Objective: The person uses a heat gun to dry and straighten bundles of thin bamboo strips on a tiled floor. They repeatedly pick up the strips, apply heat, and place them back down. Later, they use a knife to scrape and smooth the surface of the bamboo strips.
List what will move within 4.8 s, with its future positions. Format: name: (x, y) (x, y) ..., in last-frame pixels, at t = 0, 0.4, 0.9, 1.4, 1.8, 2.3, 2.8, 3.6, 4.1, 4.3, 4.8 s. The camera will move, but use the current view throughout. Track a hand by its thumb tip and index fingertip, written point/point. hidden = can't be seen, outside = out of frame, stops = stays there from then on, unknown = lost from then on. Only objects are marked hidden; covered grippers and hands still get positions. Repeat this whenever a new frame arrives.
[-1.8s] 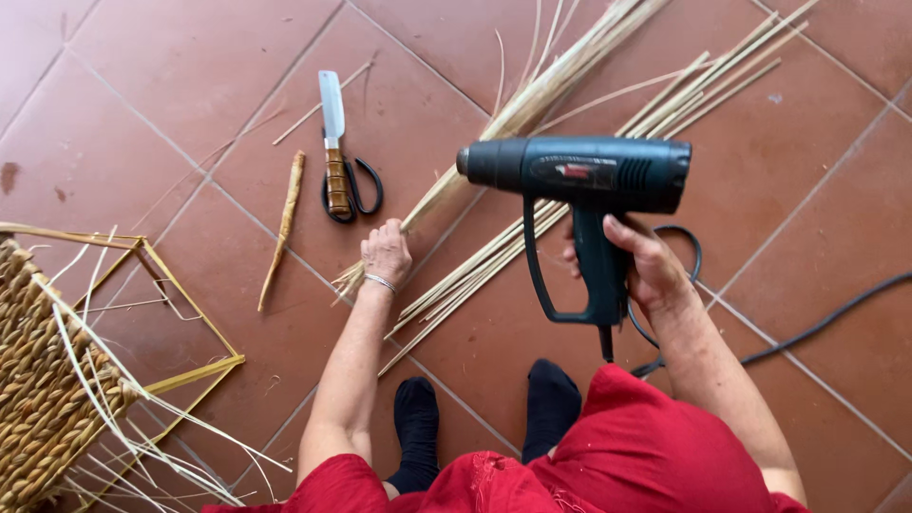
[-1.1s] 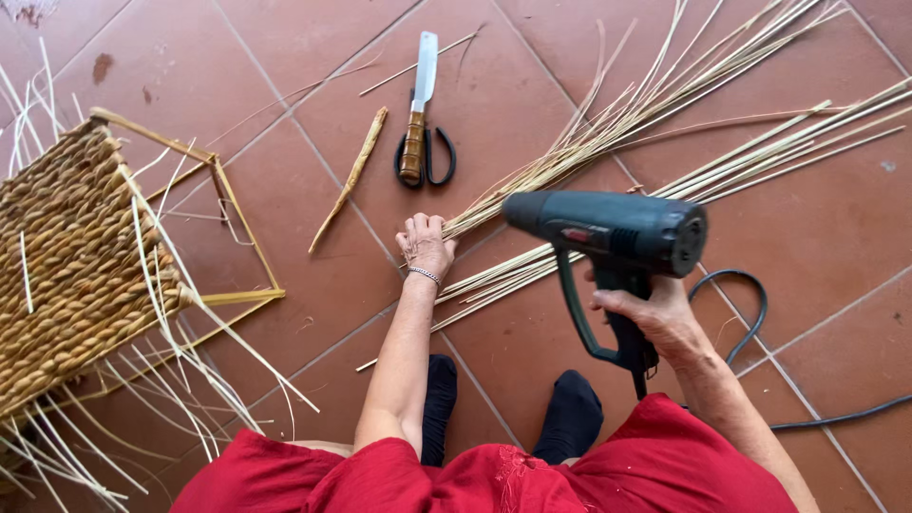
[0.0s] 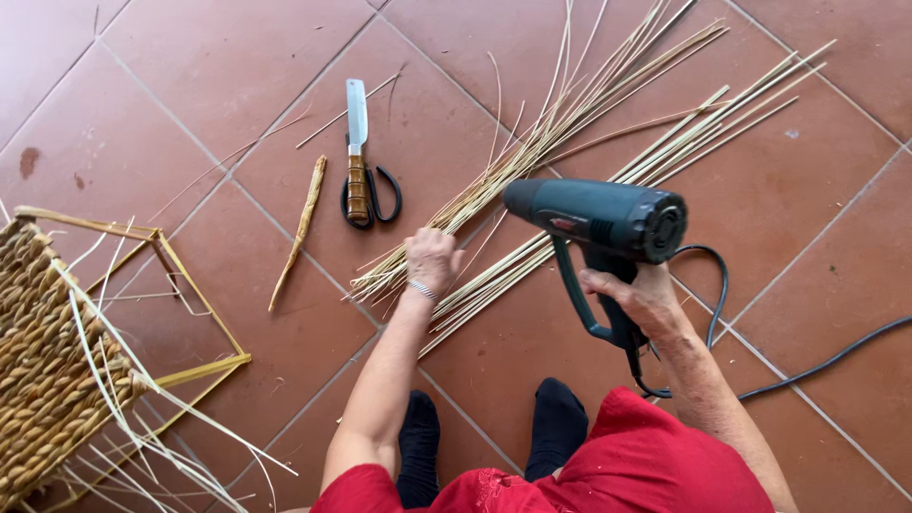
teal heat gun: (601, 225) (602, 228) (618, 219) (627, 214) (637, 213) (634, 207) (614, 229) (566, 235) (669, 191) (581, 232) (594, 235)
bundle of thin, wispy bamboo strips: (530, 157) (530, 157) (530, 157) (524, 157) (523, 173) (523, 140) (470, 194) (471, 190) (476, 181) (507, 174) (505, 164)
left hand: (461, 254)/(451, 247) (491, 258)/(474, 248) (494, 254)/(482, 250) (434, 268)/(417, 242) (461, 227)/(457, 216) (454, 206)/(448, 202) (404, 242)/(401, 258) (414, 241)/(415, 262) (418, 231)/(422, 237) (446, 230)/(445, 229) (429, 184)/(455, 182)
right hand: (584, 275)/(590, 246) (585, 281)/(594, 251) (595, 270)/(604, 239) (601, 264)/(612, 231) (612, 263)/(622, 235) (611, 263)/(623, 230) (602, 287)/(612, 249) (564, 290)/(566, 257) (633, 249)/(656, 210) (572, 289)/(580, 249) (587, 297)/(586, 264)

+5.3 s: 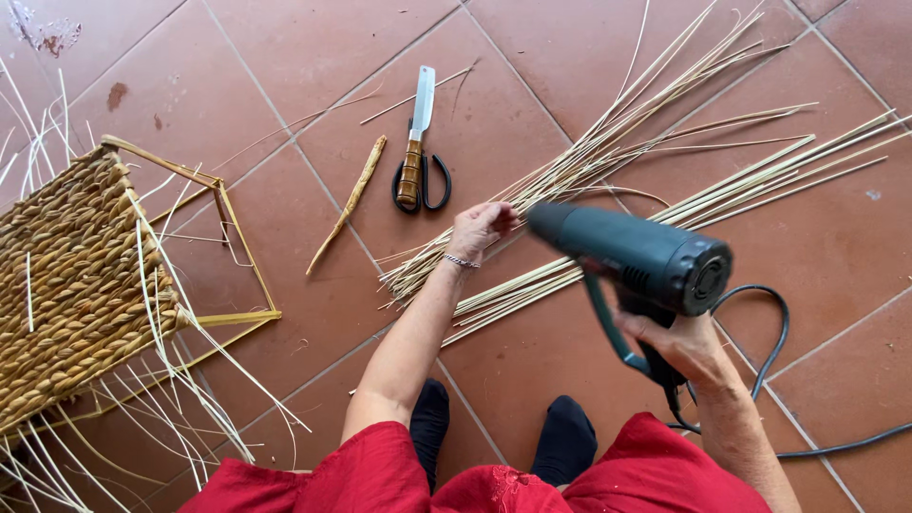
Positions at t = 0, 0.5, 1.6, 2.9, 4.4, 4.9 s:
teal heat gun: (638, 261) (566, 272) (591, 257) (621, 262) (726, 230) (649, 242)
bundle of thin, wispy bamboo strips: (570, 171) (569, 162) (570, 167) (555, 185) (536, 191) (513, 195)
left hand: (497, 201)/(507, 204) (438, 279)/(419, 249) (452, 242)/(442, 240) (461, 238)/(464, 227) (530, 198)/(530, 180) (479, 244)/(439, 172)
right hand: (619, 320)/(630, 279) (562, 330)/(564, 292) (578, 316)/(584, 275) (605, 314)/(623, 270) (679, 281)/(698, 253) (630, 305)/(636, 274)

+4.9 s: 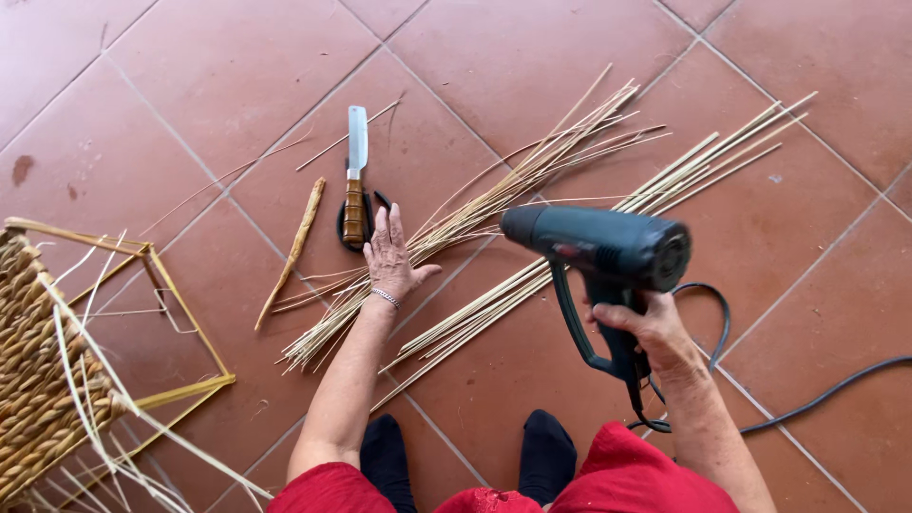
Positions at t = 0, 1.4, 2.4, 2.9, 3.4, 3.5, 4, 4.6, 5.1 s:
teal heat gun: (601, 249) (618, 219) (612, 212) (613, 210) (609, 213) (608, 215) (613, 210) (609, 210) (616, 205)
left hand: (441, 272)/(391, 207) (418, 260)/(412, 253) (590, 352)/(575, 311) (588, 350)/(577, 321) (587, 339)/(574, 323) (588, 335)/(576, 319) (587, 347)/(576, 320) (586, 349)/(575, 323) (575, 306)/(571, 277)
right hand: (595, 312)/(595, 281) (660, 263)/(606, 249) (587, 265)/(591, 232) (587, 268)/(595, 234) (580, 270)/(593, 237) (582, 270)/(596, 234) (587, 260)/(604, 225) (584, 259)/(599, 229) (627, 253)/(602, 227)

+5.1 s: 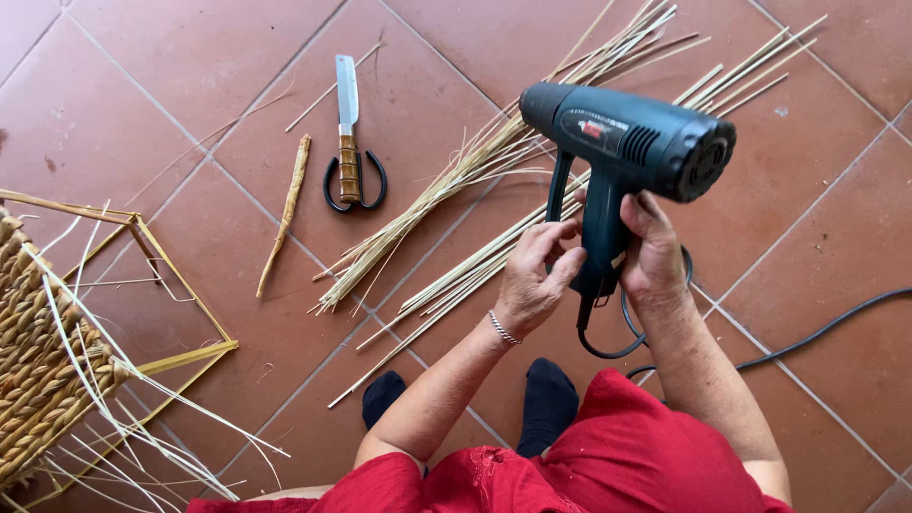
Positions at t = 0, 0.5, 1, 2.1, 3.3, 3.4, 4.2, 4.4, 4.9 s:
teal heat gun: (620, 147) (623, 156) (616, 162) (580, 196) (661, 172) (716, 152) (737, 232) (714, 248) (685, 255)
bundle of thin, wispy bamboo strips: (475, 160) (475, 160) (475, 160) (477, 158) (506, 154) (511, 140) (525, 130) stops
bundle of thicker, straight bamboo strips: (542, 218) (542, 218) (542, 218) (542, 218) (542, 218) (542, 218) (630, 166) (645, 159) (545, 68)
left hand: (578, 256)/(573, 226) (622, 266)/(591, 205) (626, 267)/(594, 218) (399, 229)/(394, 222) (433, 228)/(422, 226) (433, 225)/(424, 216) (470, 279)/(465, 271) (476, 271)/(470, 263) (475, 166)/(476, 183)
right hand: (632, 196)/(605, 172) (643, 219)/(599, 182) (613, 233)/(599, 191) (565, 252)/(574, 225) (631, 220)/(644, 193) (674, 202)/(690, 176) (694, 273)/(714, 246) (681, 295)/(706, 265) (664, 307)/(684, 278)

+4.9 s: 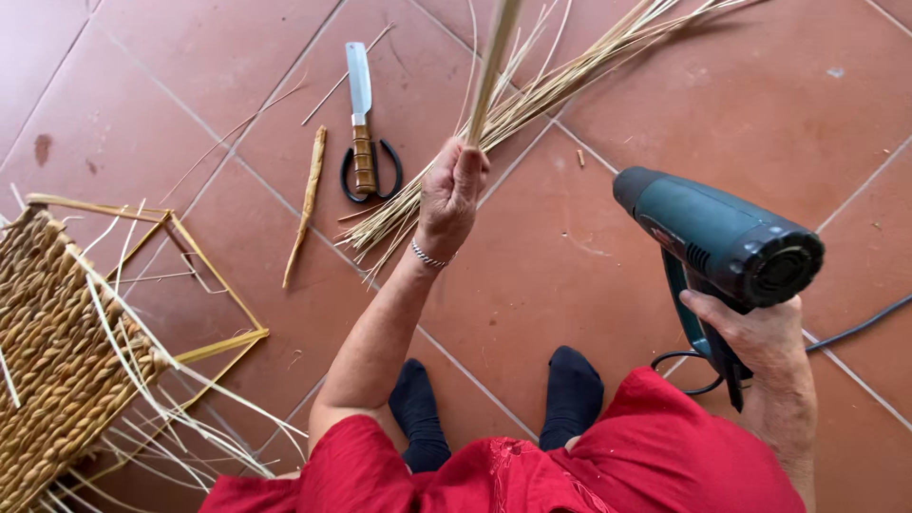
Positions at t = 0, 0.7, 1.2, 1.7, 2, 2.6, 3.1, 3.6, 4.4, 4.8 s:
teal heat gun: (712, 242) (707, 256) (692, 243) (712, 186) (827, 156) (727, 190) (712, 187) (581, 191) (597, 191) (724, 148)
bundle of thin, wispy bamboo strips: (513, 121) (513, 121) (513, 121) (513, 121) (513, 121) (513, 121) (513, 121) (492, 137) (518, 132) (496, 122)
bundle of thicker, straight bamboo strips: (487, 78) (483, 82) (625, 121) (636, 144) (648, 147) (655, 146) (610, 172) (630, 178) stops
left hand: (475, 159)/(480, 175) (492, 171)/(493, 164) (478, 213)/(487, 237) (444, 253)/(441, 263) (439, 260)/(436, 274) (448, 259)/(446, 262) (442, 264)/(437, 265) (447, 214)/(422, 179) (445, 206)/(457, 227) (430, 207)/(437, 221)
right hand: (689, 300)/(712, 267) (683, 316)/(713, 268) (669, 304)/(690, 267) (679, 234)/(696, 214) (765, 190)/(781, 176) (693, 240)/(702, 225) (682, 248)/(699, 211) (579, 247)/(580, 225) (599, 255)/(604, 218) (680, 211)/(697, 173)

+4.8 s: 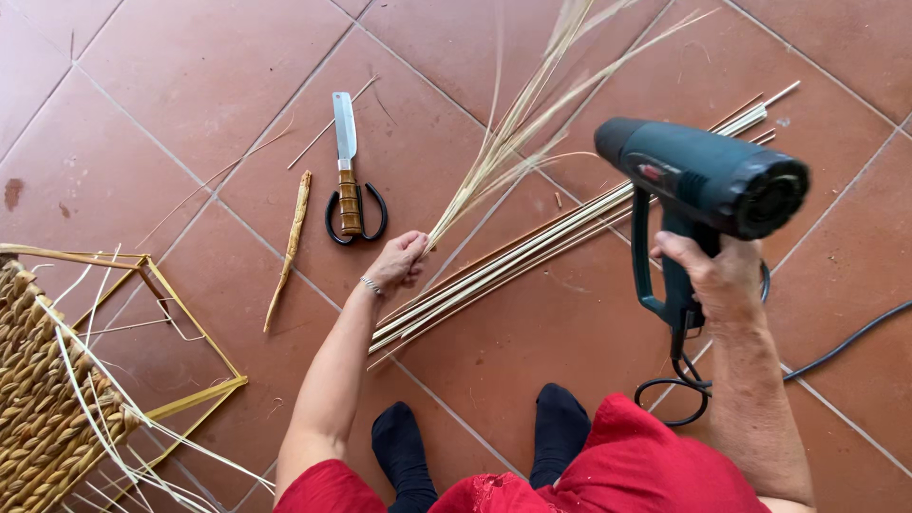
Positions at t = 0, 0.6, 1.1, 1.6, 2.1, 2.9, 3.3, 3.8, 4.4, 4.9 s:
teal heat gun: (695, 182) (570, 231) (545, 258) (633, 200) (569, 235) (583, 258) (716, 225) (612, 249) (799, 233) (892, 254)
bundle of thin, wispy bamboo strips: (492, 160) (525, 157) (502, 170) (524, 179) (535, 167) (533, 155) (483, 149) (530, 166) (499, 154) (499, 154)
bundle of thicker, straight bamboo strips: (577, 225) (577, 225) (577, 225) (577, 225) (577, 225) (577, 225) (577, 225) (577, 225) (577, 225) (676, 187)
left hand: (424, 238)/(431, 251) (462, 253)/(455, 230) (420, 278)/(398, 249) (429, 258)/(429, 249) (450, 264)/(431, 237) (441, 241)/(437, 237) (438, 217)/(446, 219) (439, 233)/(443, 214) (496, 250)/(489, 221) (511, 278)/(510, 271)
right hand: (660, 239)/(673, 205) (573, 288)/(574, 256) (548, 308)/(547, 265) (608, 256)/(614, 231) (567, 289)/(568, 261) (578, 313)/(580, 288) (679, 276)/(693, 245) (598, 296)/(608, 265) (793, 268)/(767, 258) (901, 280)/(852, 272)

